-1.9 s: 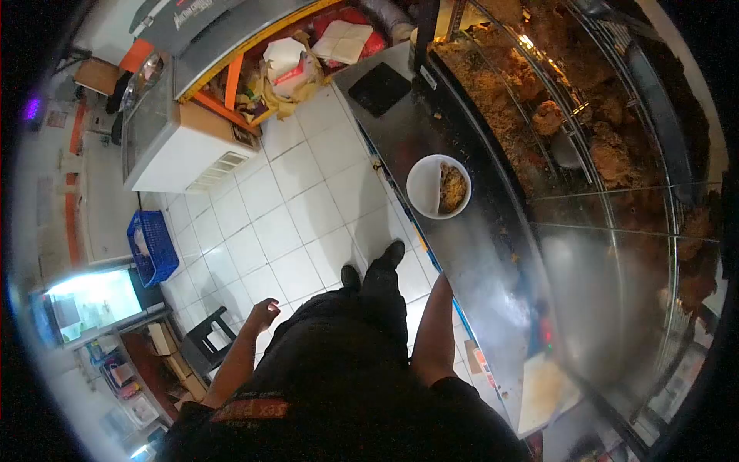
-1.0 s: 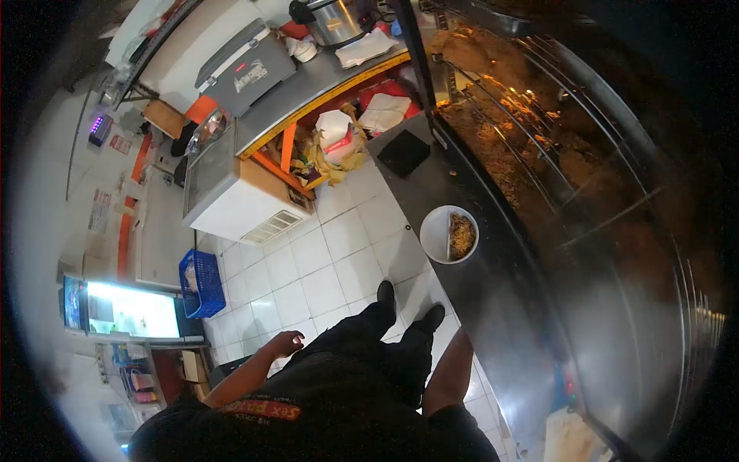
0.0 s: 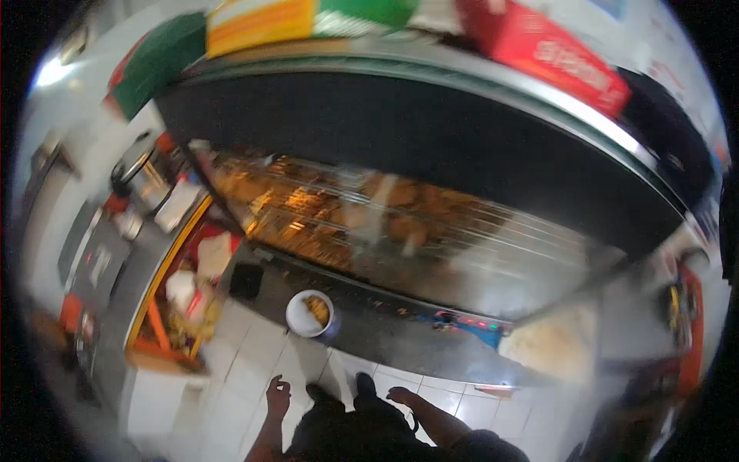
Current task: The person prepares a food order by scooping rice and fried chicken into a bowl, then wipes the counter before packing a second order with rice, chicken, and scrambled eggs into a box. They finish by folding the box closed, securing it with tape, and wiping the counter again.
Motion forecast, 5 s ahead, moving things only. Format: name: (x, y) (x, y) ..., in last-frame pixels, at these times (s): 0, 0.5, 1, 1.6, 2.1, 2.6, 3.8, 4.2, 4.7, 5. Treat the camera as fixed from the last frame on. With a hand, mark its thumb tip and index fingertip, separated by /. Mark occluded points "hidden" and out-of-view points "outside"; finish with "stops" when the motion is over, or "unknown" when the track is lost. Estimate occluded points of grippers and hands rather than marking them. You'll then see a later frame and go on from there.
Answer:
red and white takeaway box: hidden hidden hidden hidden hidden hidden (498, 450) (487, 429) (492, 371) (506, 387)
left hand: (287, 382)/(281, 373) (305, 323)/(306, 318) (672, 60)/(655, 36) (619, 82)/(604, 87) (613, 81)/(601, 91) (571, 65)/(562, 65) outside/(460, 453) (460, 428)/(465, 427) (450, 395)/(448, 394) (458, 373)/(474, 368)
right hand: (387, 398)/(384, 393) (368, 386)/(363, 375) (387, 373)/(387, 361) (447, 407)/(448, 399) (442, 396)/(443, 389) (442, 392)/(443, 387) outside/(517, 458) (487, 430)/(506, 419) (497, 420)/(524, 407) (519, 443)/(526, 418)

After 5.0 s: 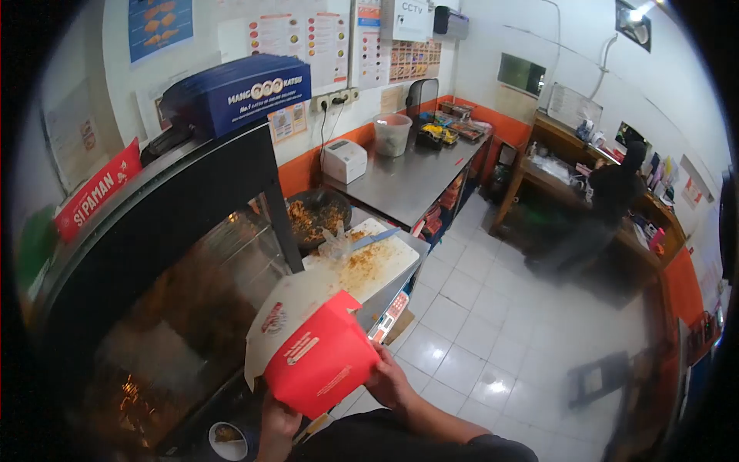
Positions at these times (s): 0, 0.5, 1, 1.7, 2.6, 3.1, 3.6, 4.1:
red and white takeaway box: (314, 350) (310, 383) (262, 383) (247, 400) (248, 432) outside (202, 448) (207, 455)
left hand: (277, 381)/(287, 365) (311, 392)/(305, 376) (236, 382)/(238, 374) (210, 397)/(208, 384) (203, 434)/(185, 420) outside outside unknown
right hand: (378, 358)/(366, 340) (339, 394)/(319, 370) (284, 436)/(275, 418) (256, 420)/(249, 406) (235, 428)/(223, 409) (240, 439)/(242, 430) (249, 428)/(253, 427) unknown

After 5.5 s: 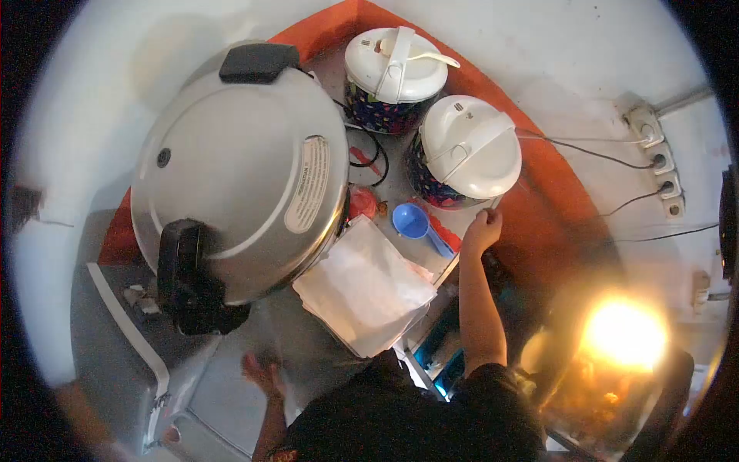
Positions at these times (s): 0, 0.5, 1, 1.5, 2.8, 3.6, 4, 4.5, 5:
tray of white wrapping papers: (364, 286) (364, 286) (368, 288) (334, 327) outside outside (239, 454) (236, 451) outside
olive green cleaning cloth: hidden hidden (512, 229) (452, 371) (232, 416) (279, 345) (397, 285) (337, 337) (244, 420)
left hand: (271, 361)/(249, 352) (272, 360)/(282, 353) (337, 327)/(329, 324) (304, 350)/(297, 340) outside outside outside outside/(221, 457) outside
right hand: (480, 207)/(483, 206) (498, 148)/(502, 146) (512, 238)/(518, 233) (458, 377)/(469, 359) (210, 393)/(202, 382) (274, 329)/(269, 314) (417, 277)/(425, 271) (340, 350)/(357, 332) (256, 423)/(253, 420)

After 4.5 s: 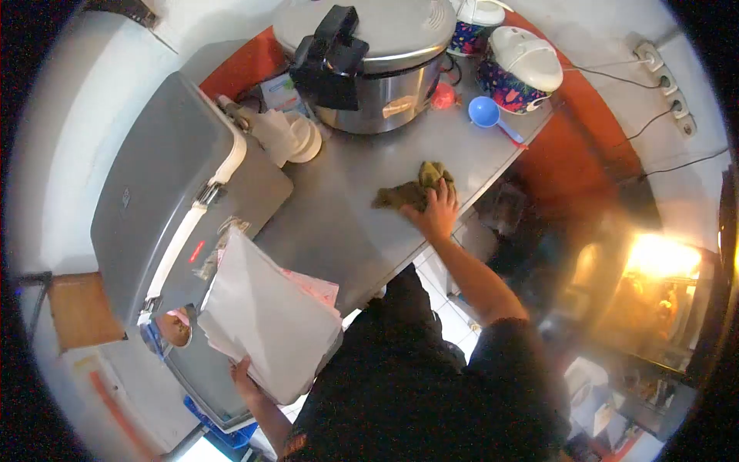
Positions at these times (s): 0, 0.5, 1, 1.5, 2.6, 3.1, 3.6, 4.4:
tray of white wrapping papers: (270, 315) (244, 354) (249, 350) (228, 369) (321, 285) (393, 210) (382, 206) (414, 181)
olive green cleaning cloth: (416, 188) (285, 295) (419, 199) (311, 258) (464, 184) (498, 156) (533, 126) (559, 75)
left hand: (248, 358)/(240, 344) (234, 394)/(230, 380) (235, 390)/(228, 376) (227, 408)/(223, 397) (287, 327)/(275, 308) (377, 245)/(364, 240) (366, 237)/(352, 240) (405, 198)/(390, 193)
right hand: (416, 203)/(435, 183) (298, 300)/(296, 295) (437, 200)/(438, 189) (322, 273)/(325, 255) (474, 191)/(476, 178) (507, 162)/(507, 147) (542, 130)/(540, 121) (567, 84)/(573, 84)

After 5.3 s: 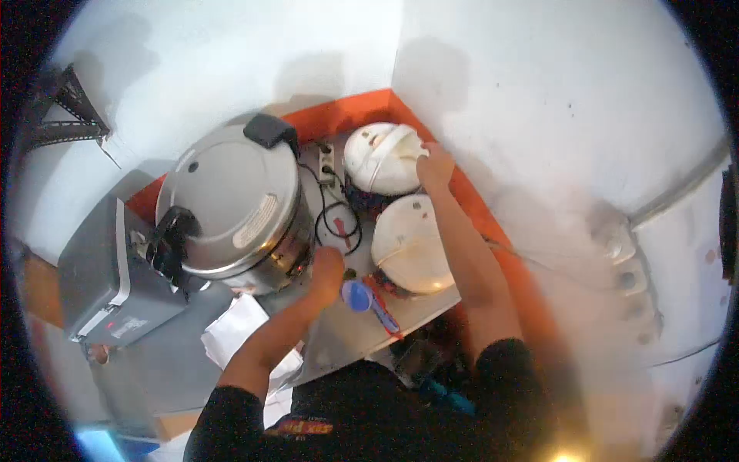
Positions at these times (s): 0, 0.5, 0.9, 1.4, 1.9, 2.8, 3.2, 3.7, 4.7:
red plastic-lined rice cup: (318, 296) (314, 320) (291, 334) (304, 316) (324, 289) (343, 200) (343, 200) (339, 198) (374, 151)
white rice paddle: (410, 150) (423, 143) (359, 159) (426, 63) (431, 65) (369, 175) (371, 175) (380, 175) (392, 170)
small white rice cooker lid: (385, 158) (385, 158) (382, 159) (406, 109) (415, 98) stops
left hand: (332, 260)/(330, 252) (325, 336)/(305, 305) (305, 341)/(276, 317) (319, 324)/(290, 295) (338, 298)/(313, 268) (340, 193)/(340, 183) (340, 190)/(339, 184) (339, 189)/(333, 182) (369, 133)/(379, 136)
right hand: (419, 151)/(424, 143) (437, 150)/(442, 147) (370, 162)/(373, 146) (413, 71)/(420, 78) (440, 73)/(444, 61) (370, 163)/(379, 162) (370, 164)/(376, 166) (373, 165)/(379, 170) (400, 180)/(401, 168)

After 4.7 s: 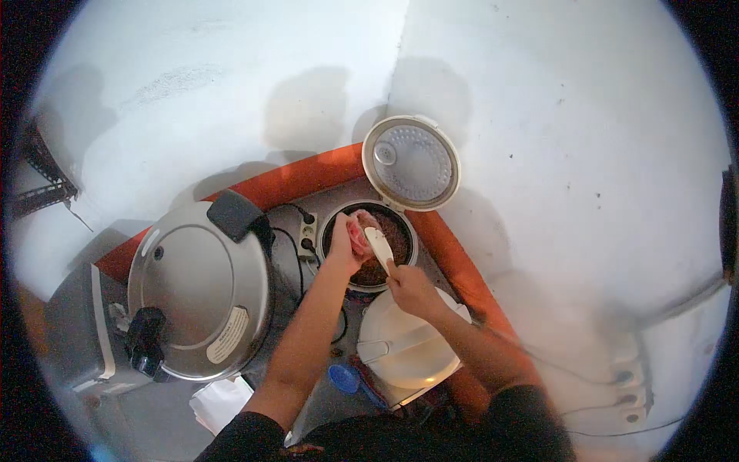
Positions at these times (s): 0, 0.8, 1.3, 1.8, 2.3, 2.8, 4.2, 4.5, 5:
red plastic-lined rice cup: (359, 233) (313, 252) (310, 279) (324, 270) (356, 237) (363, 244) (285, 425) (259, 445) (261, 446)
white rice paddle: (380, 248) (357, 224) (357, 234) (362, 234) (371, 245) (377, 267) (354, 250) hidden hidden
small white rice cooker lid: (410, 163) (410, 163) (410, 163) (410, 163) (410, 163) (410, 163) (356, 256) (345, 273) (345, 273)
left hand: (353, 214)/(364, 218) (291, 249)/(303, 232) (289, 275)/(301, 255) (307, 263)/(319, 244) (349, 229)/(359, 223) (345, 233)/(360, 223) (261, 424)/(285, 406) (237, 450)/(249, 426) (245, 453)/(251, 430)
right hand: (388, 276)/(390, 259) (362, 228)/(367, 229) (361, 231)/(363, 235) (367, 235)/(371, 243) (377, 277)/(375, 259) (390, 297)/(390, 277) (372, 254)/(358, 230) (414, 263)/(402, 249) (293, 378)/(283, 371)

